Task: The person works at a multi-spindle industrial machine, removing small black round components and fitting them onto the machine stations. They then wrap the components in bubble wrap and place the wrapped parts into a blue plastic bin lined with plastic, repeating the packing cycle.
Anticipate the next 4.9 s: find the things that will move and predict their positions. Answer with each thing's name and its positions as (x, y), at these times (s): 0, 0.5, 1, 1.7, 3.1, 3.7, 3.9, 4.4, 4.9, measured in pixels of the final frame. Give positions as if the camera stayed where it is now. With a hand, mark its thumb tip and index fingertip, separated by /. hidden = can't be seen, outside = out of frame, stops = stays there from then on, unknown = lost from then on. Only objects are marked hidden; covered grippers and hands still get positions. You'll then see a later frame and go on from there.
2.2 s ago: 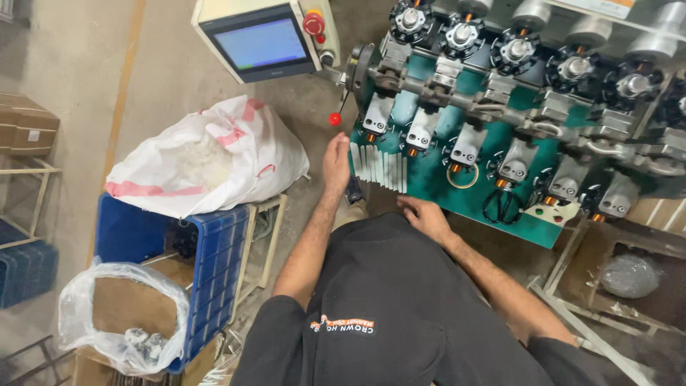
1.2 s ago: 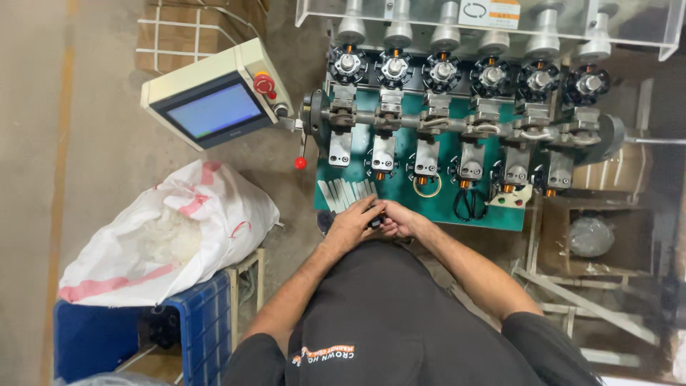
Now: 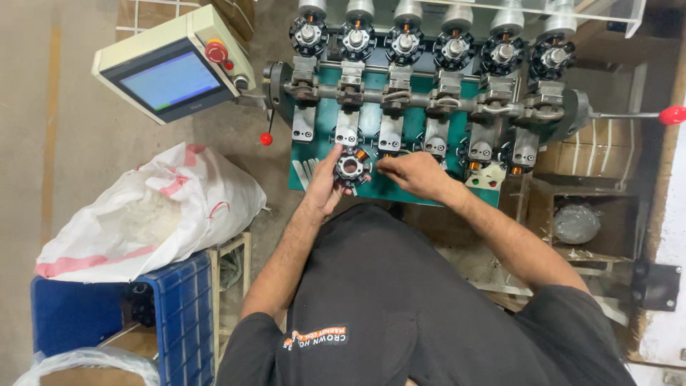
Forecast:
black round stator with copper coil: (350, 167) (362, 178) (369, 166) (374, 181) (322, 190) (296, 205) (301, 212) (325, 196) (356, 183)
white tape strip: (341, 173) (341, 173) (341, 173) (341, 173) (341, 173) (341, 173) (342, 175) (321, 178) (365, 134)
left hand: (341, 145)/(364, 157) (356, 150)/(368, 163) (376, 163)/(375, 149) (379, 177)/(380, 166) (325, 184)/(327, 179) (299, 198)/(299, 198) (304, 207)/(303, 205) (331, 202)/(322, 178) (356, 194)/(355, 168)
right hand: (383, 172)/(377, 164) (379, 159)/(374, 152) (519, 88)/(509, 74) (534, 78)/(550, 61) (347, 70)/(349, 46) (353, 195)/(354, 200) (353, 193)/(354, 195) (353, 191)/(361, 197) (393, 151)/(393, 159)

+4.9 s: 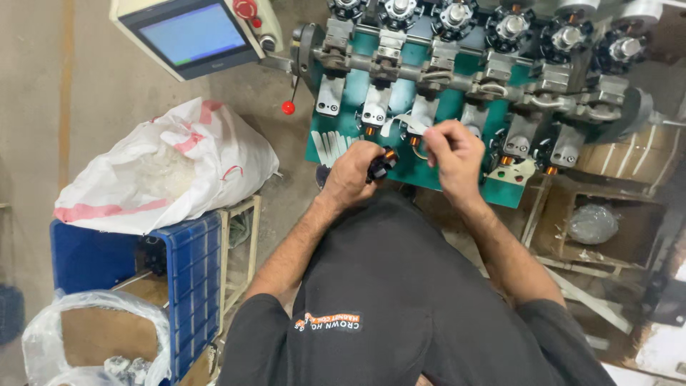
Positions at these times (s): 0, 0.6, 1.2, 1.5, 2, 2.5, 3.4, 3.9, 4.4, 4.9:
black round stator with copper coil: (379, 165) (394, 176) (371, 192) (387, 154) (388, 150) stops
black round stator with copper coil: (372, 121) (372, 121) (372, 121) (372, 121) (373, 126) (373, 152) (366, 165) (373, 165) (347, 145) (323, 174)
white tape strip: (404, 121) (408, 170) hidden hidden hidden hidden hidden hidden hidden hidden
left hand: (377, 176)/(381, 150) (386, 170)/(404, 166) (375, 188)/(385, 171) (345, 149)/(348, 146) (366, 93)/(379, 101) (379, 149)/(372, 126) (358, 142)/(374, 149) (364, 141)/(376, 144) (352, 145)/(352, 138) (335, 178)/(329, 168)
right hand: (425, 136)/(423, 145) (414, 165)/(421, 167) (382, 187)/(388, 182) (391, 148)/(395, 146) (400, 123)/(384, 119) (382, 128)/(376, 150) (392, 164)/(386, 156) (387, 146)/(380, 138) (380, 170)/(380, 168) (363, 158)/(362, 161)

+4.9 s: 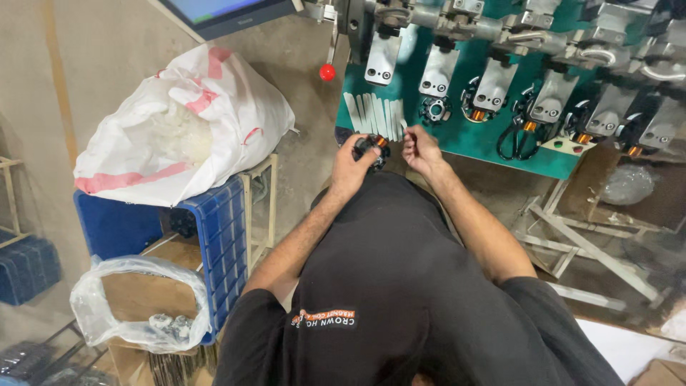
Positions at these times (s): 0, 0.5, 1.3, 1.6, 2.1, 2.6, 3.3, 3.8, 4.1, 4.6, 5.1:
black round stator with copper coil: (371, 151) (399, 147) (412, 152) (440, 112) (442, 109) stops
black round stator with copper coil: (482, 105) (482, 105) (482, 105) (482, 105) (485, 106) (445, 124) (426, 133) (413, 120) (375, 131) (382, 148) (413, 142)
white tape strip: (402, 120) (425, 164) hidden hidden hidden hidden hidden hidden hidden hidden hidden
white tape strip: (394, 119) (394, 119) (394, 119) (394, 119) (394, 119) (394, 119) (394, 119) (394, 119) (394, 119) (390, 130) (424, 132)
left hand: (377, 150)/(370, 138) (407, 149)/(407, 126) (414, 136)/(418, 132) (446, 87)/(444, 85) (476, 64)/(488, 60) (439, 126)/(442, 108) (417, 109)/(419, 100) (417, 113)/(414, 106) (380, 126)/(379, 122) (385, 157)/(378, 127) (411, 143)/(424, 126)
right hand: (404, 122)/(402, 126) (435, 143)/(439, 145) (419, 144)/(419, 143) (455, 110)/(452, 108) (515, 79)/(472, 92) (457, 107)/(441, 117) (452, 123)/(443, 114) (427, 159)/(429, 156) (401, 138)/(399, 144) (404, 128)/(406, 137) (444, 129)/(449, 131)

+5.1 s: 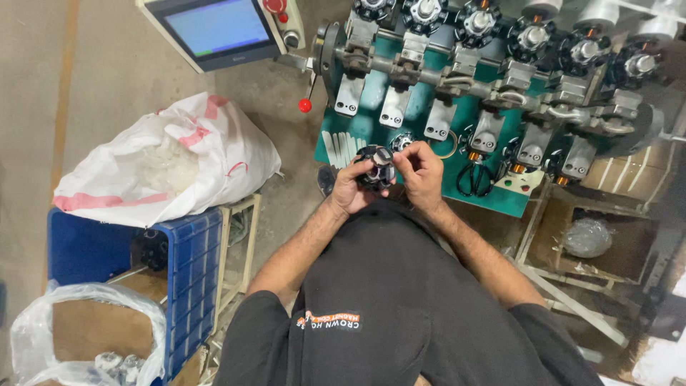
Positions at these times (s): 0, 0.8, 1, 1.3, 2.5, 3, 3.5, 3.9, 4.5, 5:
black round stator with copper coil: hidden hidden (406, 151) (411, 184) outside hidden hidden hidden hidden hidden
black round stator with copper coil: (403, 144) (405, 147) (406, 148) (411, 180) outside outside hidden hidden hidden hidden
black round stator with copper coil: (375, 168) (404, 152) (405, 146) (412, 176) outside outside hidden hidden hidden hidden
black round stator with copper coil: (478, 148) (478, 148) (478, 148) (478, 148) (473, 146) (477, 150) (432, 168) (415, 179) (396, 157) (395, 143)
left hand: (371, 165)/(382, 153) (414, 146)/(416, 128) (421, 141)/(422, 121) (420, 180)/(412, 168) (449, 114)/(460, 113) (467, 115)/(472, 118) (428, 176)/(435, 156) (416, 161)/(423, 168) (388, 134)/(404, 144) (401, 141)/(398, 127)
right hand: (399, 155)/(403, 157) (418, 153)/(418, 148) (410, 149)/(412, 150) (421, 167)/(415, 171) (554, 290)/(549, 284) (495, 143)/(470, 139) (443, 159)/(435, 176) (427, 159)/(424, 152) (424, 162)/(419, 153) (400, 168)/(398, 162)

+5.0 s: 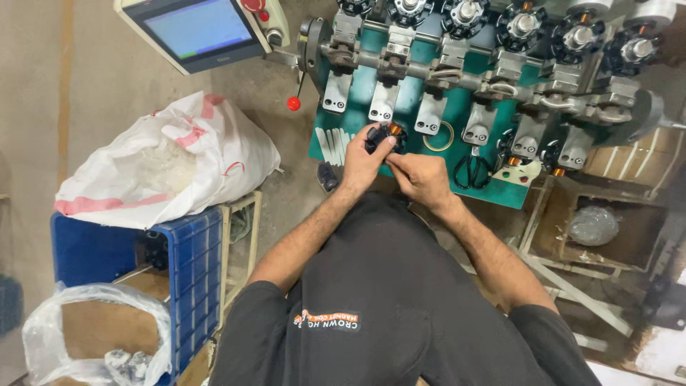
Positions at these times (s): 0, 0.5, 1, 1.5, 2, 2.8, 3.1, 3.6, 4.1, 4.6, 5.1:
black round stator with copper coil: (386, 140) (315, 161) (339, 171) (369, 161) (365, 179) (390, 147) stops
black round stator with copper coil: (520, 151) (520, 151) (520, 151) (520, 151) (520, 151) (520, 151) (520, 151) (520, 151) (509, 155) (455, 176) (408, 175)
white tape strip: hidden (362, 158) (357, 168) (376, 150) hidden hidden hidden hidden hidden hidden hidden
left hand: (392, 137)/(389, 123) (318, 156)/(319, 155) (343, 177)/(339, 156) (366, 159)/(371, 142) (369, 174)/(376, 168) outside outside/(564, 383) (524, 303)/(531, 268) (505, 120)/(512, 127) (458, 184)/(460, 170) (412, 162)/(414, 160)
right hand: (390, 166)/(389, 160) (361, 167)/(359, 170) (363, 171)/(372, 178) (392, 149)/(397, 145) (373, 175)/(380, 171) (425, 178)/(421, 178) (432, 175)/(428, 175) (450, 174)/(446, 174) (541, 143)/(505, 153) (468, 155)/(459, 164) (420, 155)/(416, 151)

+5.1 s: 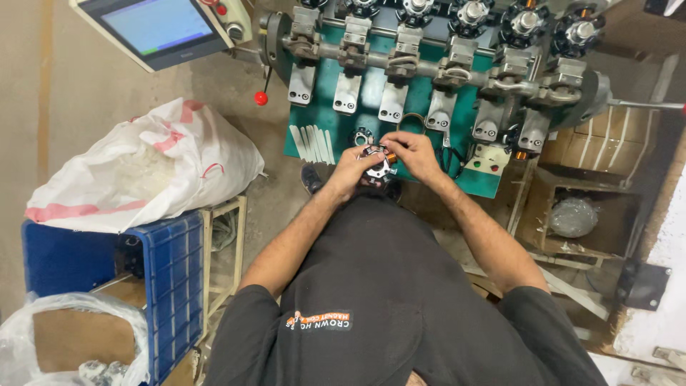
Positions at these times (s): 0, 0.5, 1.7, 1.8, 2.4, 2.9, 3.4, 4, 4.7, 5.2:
black round stator with copper coil: (376, 165) (354, 144) (302, 156) (302, 151) (357, 164) (365, 143) (363, 142) (363, 142) (363, 142) hidden
black round stator with copper coil: (525, 146) (525, 146) (525, 146) (525, 146) (525, 146) (525, 146) (525, 146) (524, 153) (380, 159) (349, 154)
white tape strip: (329, 147) (329, 147) (329, 156) (331, 153) (360, 167) hidden hidden hidden hidden hidden
left hand: (379, 153)/(382, 151) (348, 126)/(361, 132) (312, 163)/(304, 142) (318, 159)/(312, 139) (349, 175)/(365, 137) (365, 129)/(364, 126) (387, 153)/(390, 154) (524, 110)/(519, 106) (386, 148)/(388, 147) (338, 135)/(355, 140)
right hand: (387, 145)/(384, 142) (358, 140)/(359, 136) (337, 162)/(344, 170) (343, 161)/(349, 168) (364, 175)/(368, 160) (373, 140)/(377, 133) (472, 188)/(467, 183) (581, 133)/(536, 135) (410, 161)/(410, 159) (380, 158)/(375, 151)

